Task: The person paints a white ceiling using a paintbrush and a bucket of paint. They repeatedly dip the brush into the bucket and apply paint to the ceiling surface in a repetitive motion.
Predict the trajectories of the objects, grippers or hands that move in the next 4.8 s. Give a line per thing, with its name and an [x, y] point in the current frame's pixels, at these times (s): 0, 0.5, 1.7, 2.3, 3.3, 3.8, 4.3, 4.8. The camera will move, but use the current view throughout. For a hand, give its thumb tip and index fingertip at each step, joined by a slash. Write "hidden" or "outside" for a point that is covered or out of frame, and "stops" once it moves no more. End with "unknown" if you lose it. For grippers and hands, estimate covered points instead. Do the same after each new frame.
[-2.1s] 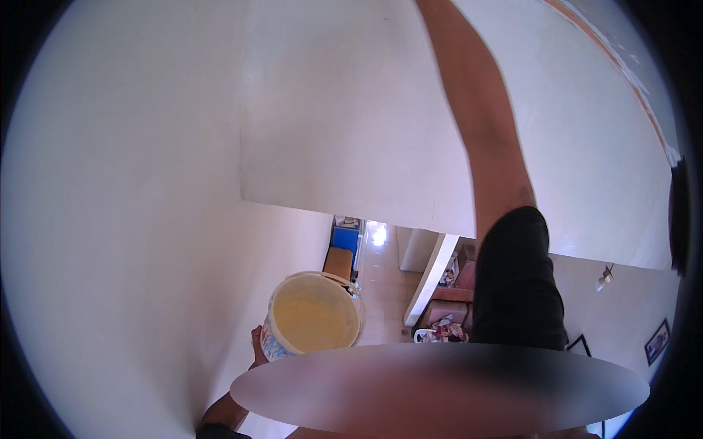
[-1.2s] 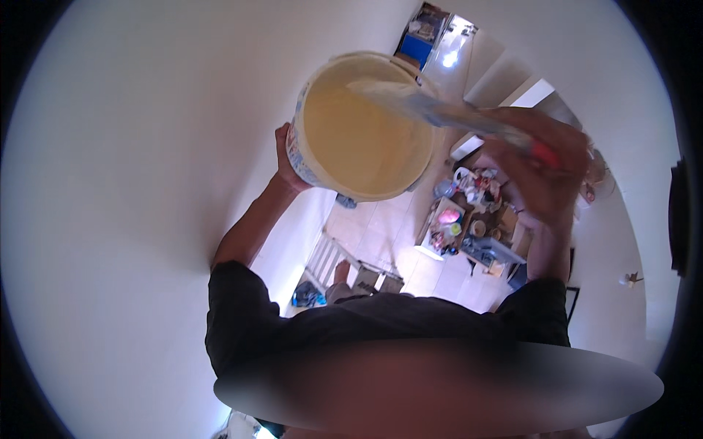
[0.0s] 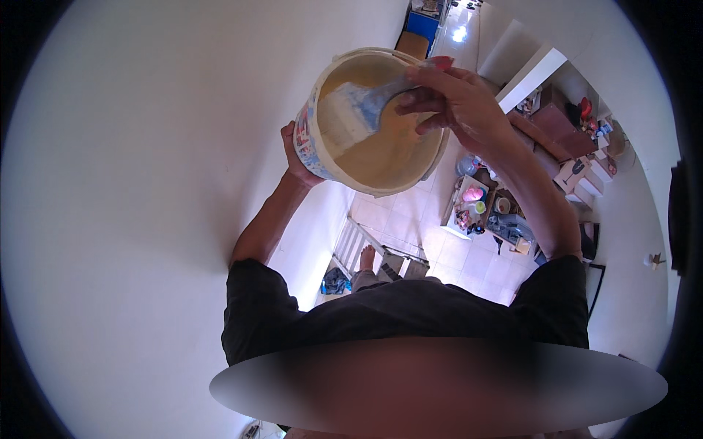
paintbrush with red-tipped handle: [382, 99] [408, 116] [376, 122] [436, 125] hidden hidden hidden hidden
right hand: [415, 70]/[404, 79] [431, 90]/[421, 94] [389, 142]/[371, 118] [467, 132]/[454, 112] unknown

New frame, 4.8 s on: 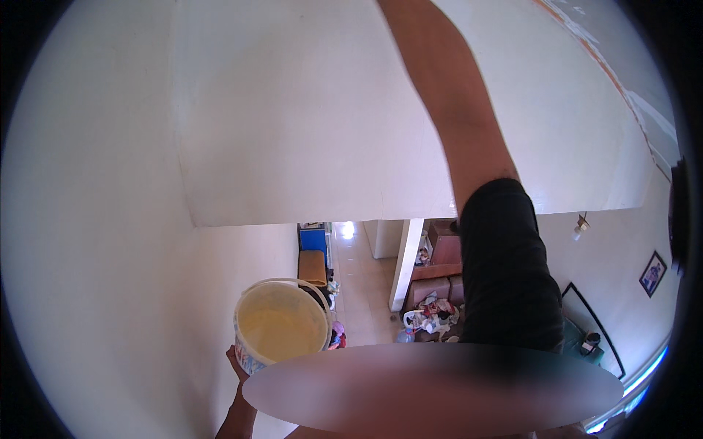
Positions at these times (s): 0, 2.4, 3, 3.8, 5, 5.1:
paintbrush with red-tipped handle: hidden [388, 176] [307, 328] [280, 328] [309, 304] [306, 306]
right hand: outside [423, 168]/[414, 148] [319, 334]/[312, 323] [297, 338]/[282, 325] [325, 278]/[318, 289] [322, 280]/[316, 293]

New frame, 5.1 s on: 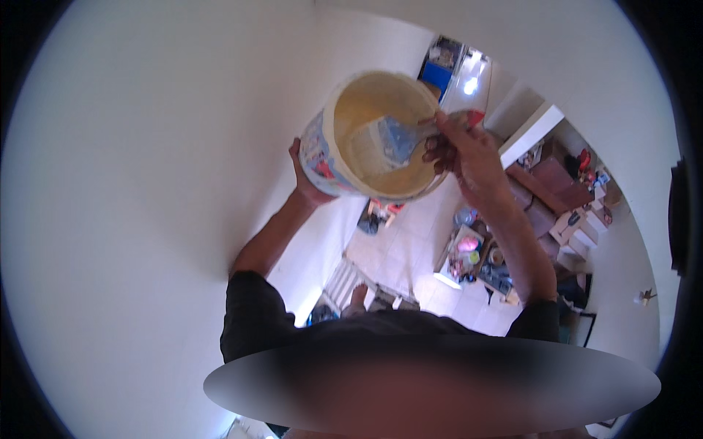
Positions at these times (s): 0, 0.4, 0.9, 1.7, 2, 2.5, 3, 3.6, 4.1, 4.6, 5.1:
paintbrush with red-tipped handle: [410, 135] [416, 145] [430, 138] [454, 29] hidden hidden hidden hidden hidden hidden hidden
right hand: [444, 117]/[429, 127] [446, 118]/[428, 131] [445, 135]/[435, 134] [499, 25]/[482, 5] unknown

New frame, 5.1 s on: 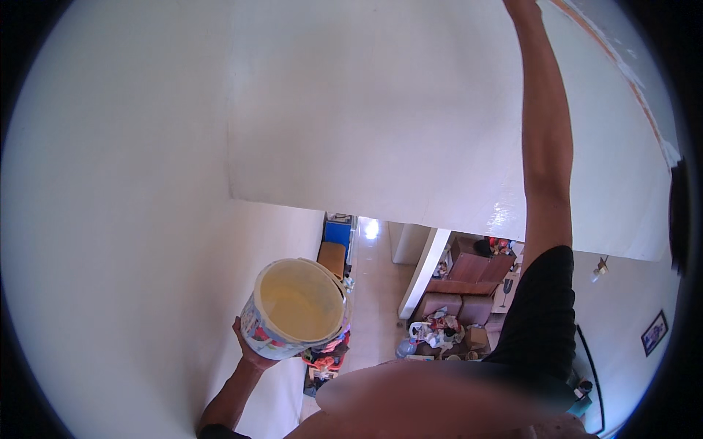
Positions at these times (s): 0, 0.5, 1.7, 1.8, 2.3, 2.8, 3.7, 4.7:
white plastic paint bucket: [293, 309] [294, 308] [308, 316] [307, 309] [302, 317] [320, 342] [305, 317] hidden
paintbrush with red-tipped handle: hidden hidden [321, 323] [325, 316] [304, 333] [298, 321] [331, 298] [322, 316]
right hand: outside outside [337, 335]/[334, 320] [338, 328]/[338, 312] [316, 346]/[317, 328] [306, 334]/[297, 321] [353, 281]/[345, 291] [322, 314]/[321, 309]

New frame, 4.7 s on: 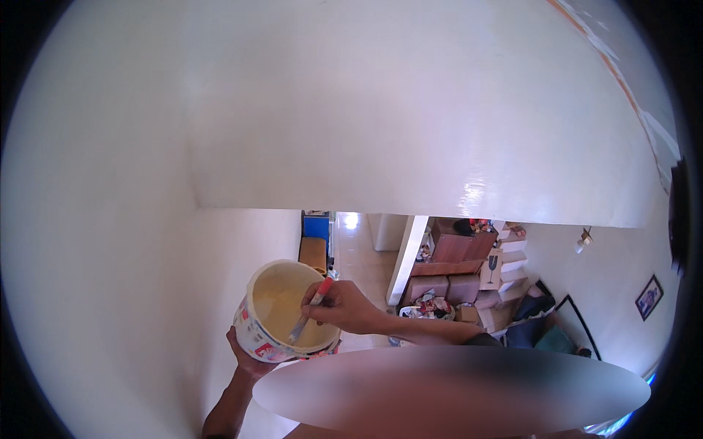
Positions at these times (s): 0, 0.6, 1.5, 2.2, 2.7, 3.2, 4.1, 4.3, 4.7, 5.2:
right hand: [307, 312]/[306, 307] [324, 313]/[314, 306] outside outside outside outside outside outside outside outside

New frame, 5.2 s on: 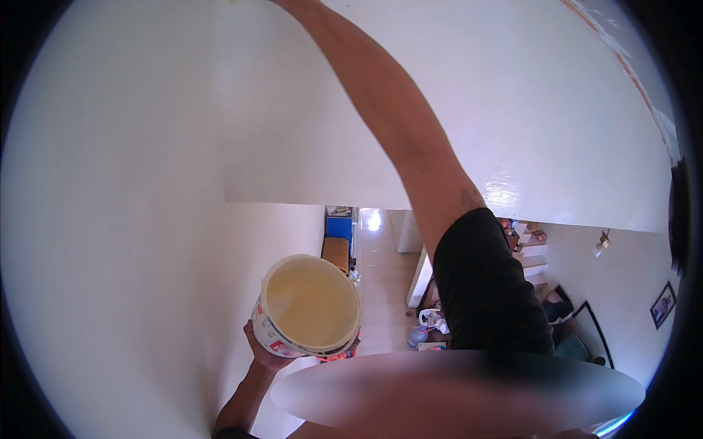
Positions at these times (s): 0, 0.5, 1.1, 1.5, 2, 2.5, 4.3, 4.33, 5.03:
white plastic paint bucket: [315, 302] [317, 302] [310, 307] [307, 293] [304, 296] [331, 332] [313, 305] [314, 304] [311, 298]
paintbrush with red-tipped handle: hidden [521, 5] [332, 332] [330, 309] [326, 295] [311, 312] [329, 308] [333, 311] [406, 111]
right hand: outside [529, 6]/[526, 7] [347, 337]/[337, 328] [339, 319]/[340, 307] [336, 308]/[327, 288] [320, 324]/[311, 319] [337, 304]/[330, 301] [339, 306]/[330, 303] [440, 108]/[421, 102]

